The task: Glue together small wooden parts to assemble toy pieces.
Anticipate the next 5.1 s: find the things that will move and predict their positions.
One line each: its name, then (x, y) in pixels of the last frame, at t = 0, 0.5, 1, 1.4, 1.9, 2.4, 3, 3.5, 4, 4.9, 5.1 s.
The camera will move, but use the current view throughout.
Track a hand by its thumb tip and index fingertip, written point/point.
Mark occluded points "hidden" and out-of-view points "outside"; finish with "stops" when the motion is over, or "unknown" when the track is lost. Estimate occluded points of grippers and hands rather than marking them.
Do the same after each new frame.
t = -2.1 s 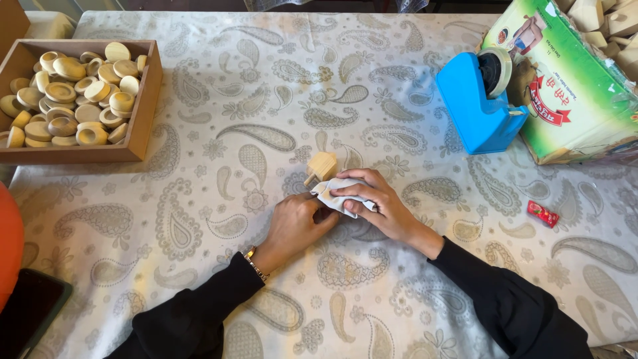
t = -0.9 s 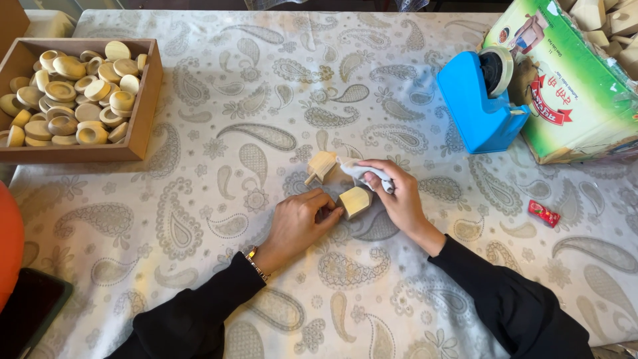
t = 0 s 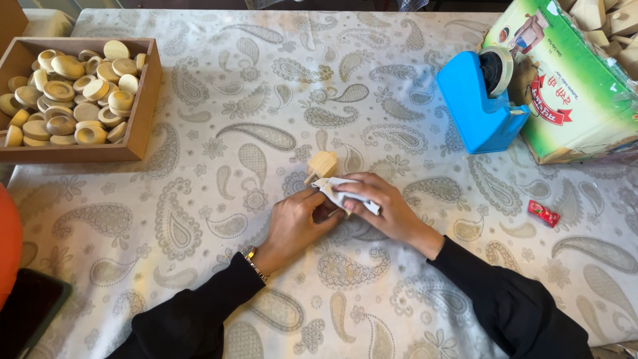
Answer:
white cloth: (343, 193) (358, 186) (362, 175) (347, 192) (363, 178) (375, 180) (347, 190) (344, 194) (350, 195) (354, 182) (356, 183)
wooden spinning top with peg: (352, 201) (351, 203) (354, 200) (353, 209) (347, 191) (350, 200) (346, 207) (343, 212) (351, 211) (359, 209) (358, 206)
left hand: (338, 214)/(328, 208) (340, 213)/(330, 214) (339, 212)/(330, 210) (341, 218)/(330, 210) (332, 202)/(329, 198) (335, 204)/(328, 201) (336, 211)/(330, 206) (329, 203)/(328, 210) (333, 208)/(331, 213) (342, 214)/(333, 209) (341, 214)/(335, 207)
right hand: (350, 204)/(341, 190) (360, 194)/(353, 180) (364, 179)/(357, 166) (350, 202)/(341, 188) (369, 182)/(356, 166) (366, 187)/(371, 183) (348, 207)/(342, 186) (351, 210)/(338, 189) (349, 208)/(348, 193) (356, 190)/(353, 178) (362, 193)/(355, 180)

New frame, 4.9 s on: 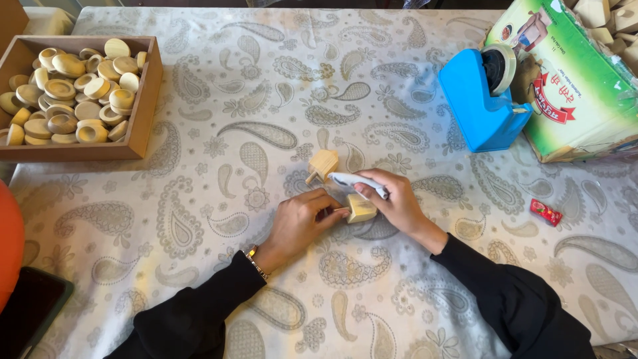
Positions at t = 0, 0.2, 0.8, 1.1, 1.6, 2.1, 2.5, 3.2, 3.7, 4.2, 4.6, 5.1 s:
white cloth: (356, 182) (358, 182) (368, 185) (355, 199) (362, 193) (371, 194) (377, 179) (360, 180) (360, 191) (373, 185) (355, 190) (351, 197)
wooden spinning top with peg: (361, 208) (359, 205) (361, 210) (351, 212) (357, 209) (360, 217) (342, 208) (341, 206) (352, 210) (354, 208) (345, 205) (347, 204)
left hand: (343, 214)/(335, 208) (342, 213)/(337, 206) (342, 214)/(337, 205) (341, 210)/(334, 202) (344, 215)/(340, 193) (348, 230)/(347, 197) (347, 226)/(347, 193) (353, 226)/(339, 176) (342, 224)/(341, 196) (348, 227)/(337, 201) (338, 214)/(333, 185) (340, 214)/(338, 186)
right hand: (357, 189)/(355, 177) (364, 192)/(357, 179) (360, 194)/(366, 185) (345, 229)/(343, 182) (353, 215)/(355, 187) (356, 206)/(372, 202) (373, 184)/(384, 181) (362, 190)/(359, 174) (357, 204)/(350, 180) (368, 191)/(378, 189) (358, 201)/(355, 177) (352, 210)/(346, 179)

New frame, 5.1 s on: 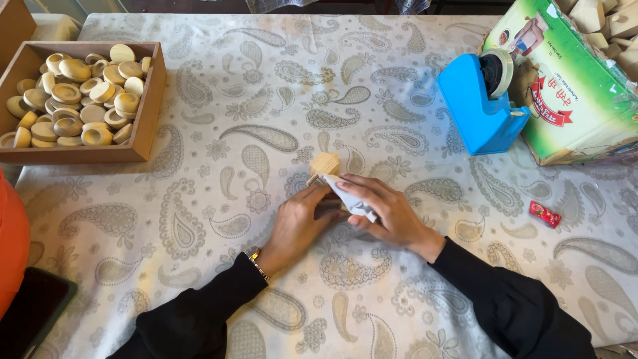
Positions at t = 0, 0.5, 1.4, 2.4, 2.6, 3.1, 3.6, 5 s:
white cloth: (351, 198) (364, 197) (356, 188) (361, 193) (357, 196) (359, 197) (352, 202) (348, 193)
wooden spinning top with peg: (347, 205) (349, 204) (353, 205) (348, 196) (349, 203) (347, 205) hidden (332, 204)
left hand: (341, 216)/(339, 188) (332, 205)/(336, 192) (340, 215)/(336, 209) (342, 213)/(344, 174) (339, 209)/(345, 184) (332, 201)/(334, 190) (336, 203)/(326, 195) (343, 214)/(327, 180)
right hand: (352, 212)/(346, 181) (350, 216)/(349, 186) (357, 191)/(349, 177) (351, 216)/(355, 165) (350, 217)/(350, 170) (354, 210)/(351, 174) (342, 223)/(343, 177) (362, 199)/(352, 182)

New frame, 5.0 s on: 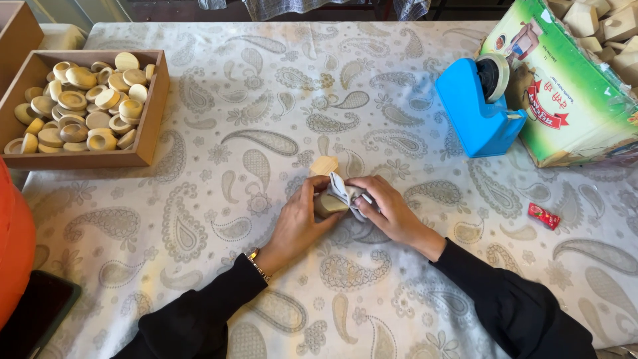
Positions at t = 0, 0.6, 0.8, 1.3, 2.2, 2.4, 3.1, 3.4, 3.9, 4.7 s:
white cloth: (346, 193) (357, 182) (356, 188) (357, 194) (371, 188) (368, 191) (364, 194) (363, 195) (327, 224) hidden
wooden spinning top with peg: (331, 204) (330, 196) (332, 201) (334, 202) (307, 163) (308, 157) (302, 151) (268, 135) stops
wooden spinning top with peg: (324, 167) (324, 167) (324, 167) (324, 167) (324, 167) (324, 167) (309, 166) (278, 150) stops
left hand: (342, 215)/(326, 181) (341, 213)/(330, 187) (343, 215)/(328, 185) (343, 215)/(325, 183) (312, 180)/(298, 163) (315, 173)/(294, 158) (303, 171)/(294, 147) (273, 154)/(248, 126) (284, 187)/(246, 156) (320, 217)/(324, 187)
right hand: (360, 200)/(350, 183) (364, 191)/(361, 171) (358, 201)/(357, 183) (367, 203)/(358, 174) (373, 176)/(372, 173) (369, 178)/(368, 174) (364, 183)/(364, 176) (360, 185)/(361, 177) (333, 231)/(322, 215) (363, 227)/(363, 208)

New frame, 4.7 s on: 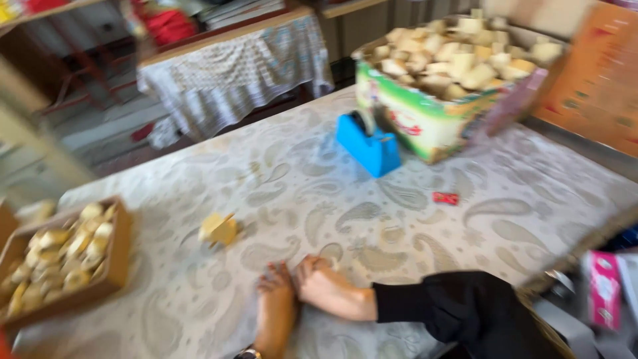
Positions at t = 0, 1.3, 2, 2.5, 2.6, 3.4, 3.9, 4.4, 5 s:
white cloth: hidden hidden hidden (309, 251) (302, 270) (298, 264) (293, 278) (302, 273) (291, 272)
round wooden disc: hidden hidden (170, 242) (290, 280) (290, 280) (290, 284) hidden hidden hidden
round wooden disc: hidden hidden (173, 233) (268, 265) (257, 260) (252, 264) stops
left hand: (283, 287)/(278, 259) (100, 250)/(100, 234) (179, 246)/(159, 230) (287, 281)/(269, 257) (274, 274)/(262, 251) (289, 285)/(277, 272) (286, 282)/(269, 259) (285, 280)/(271, 263) (278, 275)/(267, 264)
right hand: (314, 282)/(309, 265) (297, 292)/(291, 283) (295, 289)/(290, 281) (307, 242)/(310, 228) (295, 265)/(296, 245) (292, 276)/(282, 261) (291, 281)/(285, 267) (293, 277)/(285, 268) (291, 285)/(279, 265)

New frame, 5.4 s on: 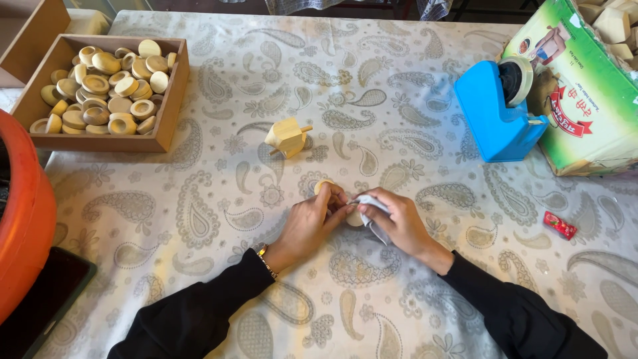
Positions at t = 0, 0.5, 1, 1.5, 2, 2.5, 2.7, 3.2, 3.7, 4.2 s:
white cloth: (371, 207) (366, 215) (375, 211) (368, 203) (357, 201) (374, 208) (373, 215) (356, 218) (383, 206) (362, 211)
left hand: (350, 210)/(340, 196) (347, 212)/(343, 191) (351, 215)/(347, 198) (345, 214)/(341, 199) (342, 206)/(336, 193) (355, 225)/(346, 200) (354, 226)/(346, 197) (342, 214)/(336, 191) (351, 219)/(341, 196) (346, 217)/(334, 190)
right hand: (362, 211)/(357, 200) (359, 225)/(351, 202) (360, 218)/(360, 205) (361, 211)/(364, 192) (357, 222)/(349, 196) (362, 215)/(358, 200) (357, 224)/(361, 208) (351, 234)/(347, 200) (364, 212)/(364, 199) (361, 222)/(345, 194)

